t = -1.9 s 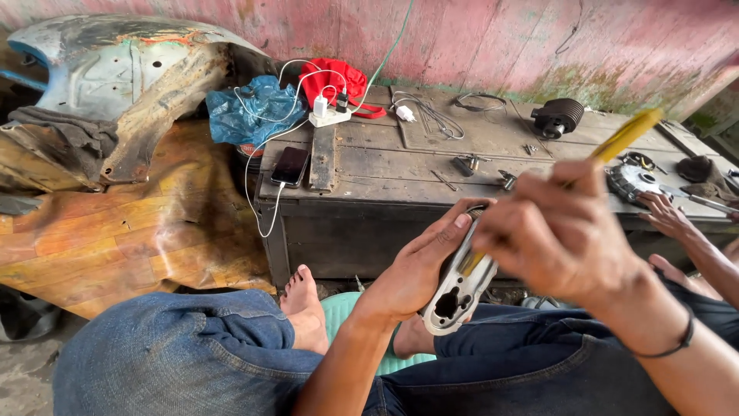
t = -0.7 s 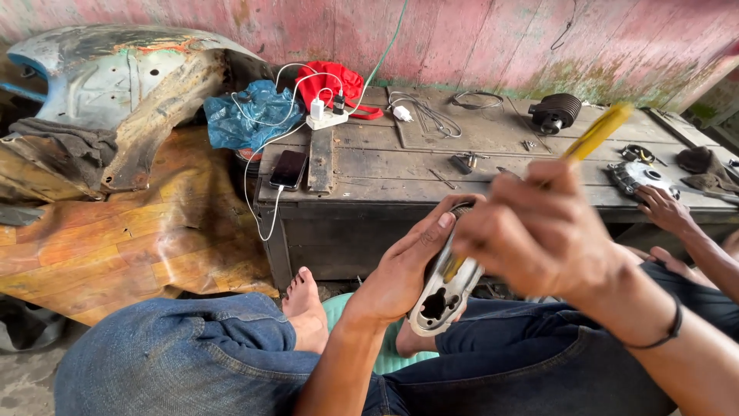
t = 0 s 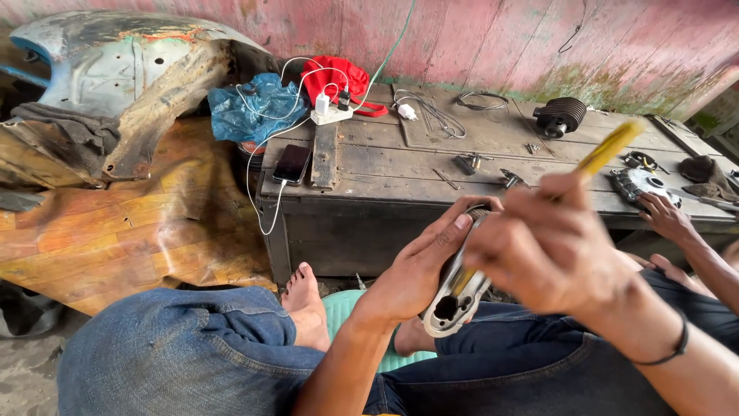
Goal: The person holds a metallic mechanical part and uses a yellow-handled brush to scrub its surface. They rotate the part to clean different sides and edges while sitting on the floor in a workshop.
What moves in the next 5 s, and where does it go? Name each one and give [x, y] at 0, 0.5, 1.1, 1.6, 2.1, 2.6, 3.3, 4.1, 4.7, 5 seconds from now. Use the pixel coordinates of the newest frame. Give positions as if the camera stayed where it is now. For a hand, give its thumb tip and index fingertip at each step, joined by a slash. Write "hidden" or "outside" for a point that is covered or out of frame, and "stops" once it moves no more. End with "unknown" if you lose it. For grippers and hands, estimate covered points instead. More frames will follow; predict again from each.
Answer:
oval metal air filter: [460, 275] [454, 270] [453, 271] [455, 265] [454, 264] [457, 263] [454, 261] [449, 260] [453, 264] [447, 260]
yellow-handled brush: [545, 207] [534, 212] [525, 216] [545, 204] [564, 179] [569, 166] [526, 207] [527, 214] [570, 175] [537, 201]
left hand: [467, 219]/[494, 197] [464, 215]/[492, 194] [460, 212]/[495, 197] [450, 205]/[488, 195] [454, 206]/[490, 192] [457, 205]/[490, 198] [458, 205]/[492, 192] [448, 206]/[482, 197] [458, 210]/[489, 202] [445, 204]/[478, 197]
right hand: [466, 251]/[486, 246] [455, 258]/[481, 254] [451, 261]/[471, 257] [450, 245]/[477, 239] [472, 209]/[494, 201] [475, 204]/[508, 188] [455, 253]/[475, 254] [453, 258]/[478, 253] [490, 216]/[516, 201] [462, 241]/[485, 238]

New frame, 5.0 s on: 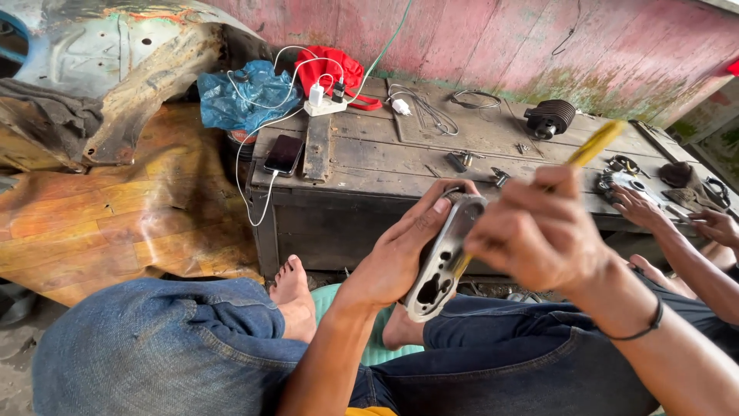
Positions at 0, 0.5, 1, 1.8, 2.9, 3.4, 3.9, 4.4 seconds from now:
oval metal air filter: [446, 255] [454, 260] [451, 262] [452, 269] [444, 249] [437, 237] [430, 223] [438, 224]
yellow-handled brush: [538, 199] [574, 164] [551, 196] [540, 206] [622, 161] [575, 148] [534, 245] [522, 274]
left hand: [446, 200]/[479, 193] [455, 204]/[490, 196] [457, 204]/[488, 195] [460, 210]/[493, 195] [417, 187]/[459, 174] [403, 182]/[440, 163] [393, 179]/[439, 181] [404, 178]/[426, 162]
right hand: [461, 237]/[484, 234] [487, 199]/[513, 184] [469, 236]/[492, 231] [458, 251]/[476, 254] [604, 151]/[638, 138] [564, 150]/[566, 125] [500, 261]/[470, 160] [491, 296]/[445, 182]

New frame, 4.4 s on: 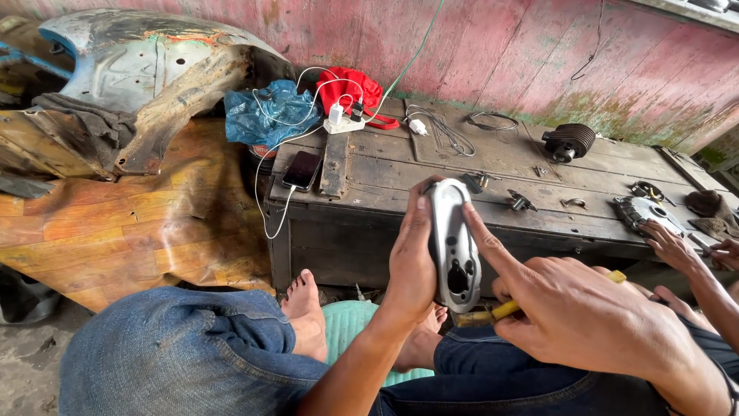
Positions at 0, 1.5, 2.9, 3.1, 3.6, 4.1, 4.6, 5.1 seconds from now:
oval metal air filter: [454, 245] [437, 246] [422, 226] [421, 227] [416, 223] [431, 215] stops
yellow-handled brush: [539, 299] [539, 308] [534, 246] [529, 245] [520, 260] [528, 253] [512, 290] [514, 294]
left hand: [421, 198]/[444, 183] [424, 195]/[450, 187] [387, 179]/[426, 170] [385, 180]/[425, 168] [388, 179]/[415, 163] [413, 185]/[417, 161] [414, 185]/[419, 162] [426, 190]/[423, 163]
right hand: [507, 321]/[463, 203] [494, 333]/[436, 245] [517, 255]/[511, 268] [495, 253]/[477, 241] [497, 268]/[491, 245] [497, 256]/[482, 218] [477, 265]/[466, 216] [476, 267]/[468, 233]

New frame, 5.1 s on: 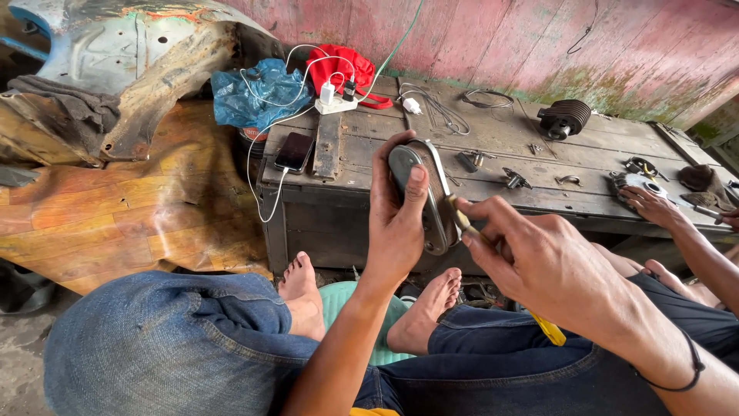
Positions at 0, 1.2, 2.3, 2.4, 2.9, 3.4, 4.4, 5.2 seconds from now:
oval metal air filter: [425, 196] [443, 209] [456, 223] [459, 224] [438, 211] [448, 214] [427, 206] [428, 212]
yellow-handled brush: [508, 270] [515, 268] [524, 264] [526, 261] [509, 287] [506, 269] [511, 298] [510, 302]
left hand: [418, 167]/[415, 140] [433, 175]/[439, 148] [459, 194]/[467, 163] [461, 198]/[468, 163] [426, 177]/[434, 153] [439, 184]/[449, 155] [415, 172]/[426, 146] [416, 169]/[440, 149]
right hand: [470, 245]/[461, 211] [480, 238]/[471, 193] [496, 230]/[490, 186] [495, 226]/[490, 186] [479, 260]/[466, 219] [478, 242]/[473, 198] [468, 274]/[456, 230] [473, 300]/[445, 256]

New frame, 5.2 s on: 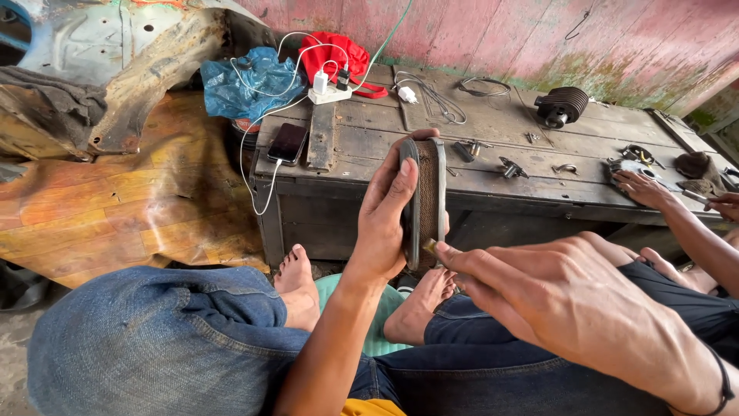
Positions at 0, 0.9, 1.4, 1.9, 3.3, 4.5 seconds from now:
oval metal air filter: [424, 203] [438, 223] [451, 239] stops
yellow-handled brush: [508, 295] [549, 198] [585, 193] [586, 188] [535, 231] [584, 196]
left hand: [411, 160]/[435, 139] [438, 174]/[466, 163] [467, 195]/[492, 183] [475, 195]/[496, 189] [477, 202]/[494, 194] [475, 203]/[496, 197]
right hand: [470, 293]/[442, 249] [485, 242]/[475, 221] [495, 254]/[512, 210] [487, 248]/[522, 217] [448, 281]/[499, 261] [487, 258]/[533, 218]

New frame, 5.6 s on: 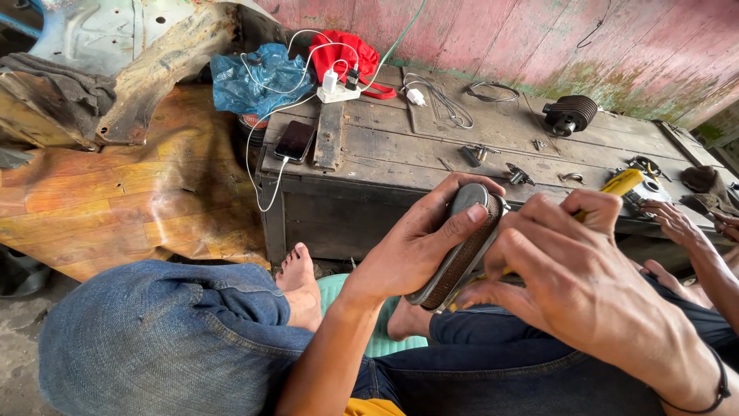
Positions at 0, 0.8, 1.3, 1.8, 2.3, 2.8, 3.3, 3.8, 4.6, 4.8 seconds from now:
oval metal air filter: [460, 246] [460, 244] [450, 230] [460, 243] [455, 233] [457, 240] [461, 243] [465, 254] [463, 251] [467, 256]
yellow-handled brush: [545, 240] [621, 208] [533, 244] [593, 205] [588, 231] [574, 214] [546, 249] [625, 200] [604, 211] [626, 206]
left hand: [485, 208]/[505, 196] [480, 201]/[502, 198] [459, 183]/[480, 180] [476, 199]/[498, 190] [466, 183]/[488, 184] [472, 197]/[495, 188] [479, 200]/[499, 192] [490, 214]/[513, 204] [485, 209]/[506, 202] [490, 214]/[513, 204]
right hand: [462, 296]/[513, 269] [523, 242]/[597, 218] [448, 295]/[495, 275] [494, 247]/[548, 228] [492, 288]/[549, 256] [488, 267]/[541, 240] [459, 299]/[509, 284] [526, 239]/[592, 217] [502, 260]/[558, 233] [517, 250]/[579, 233]

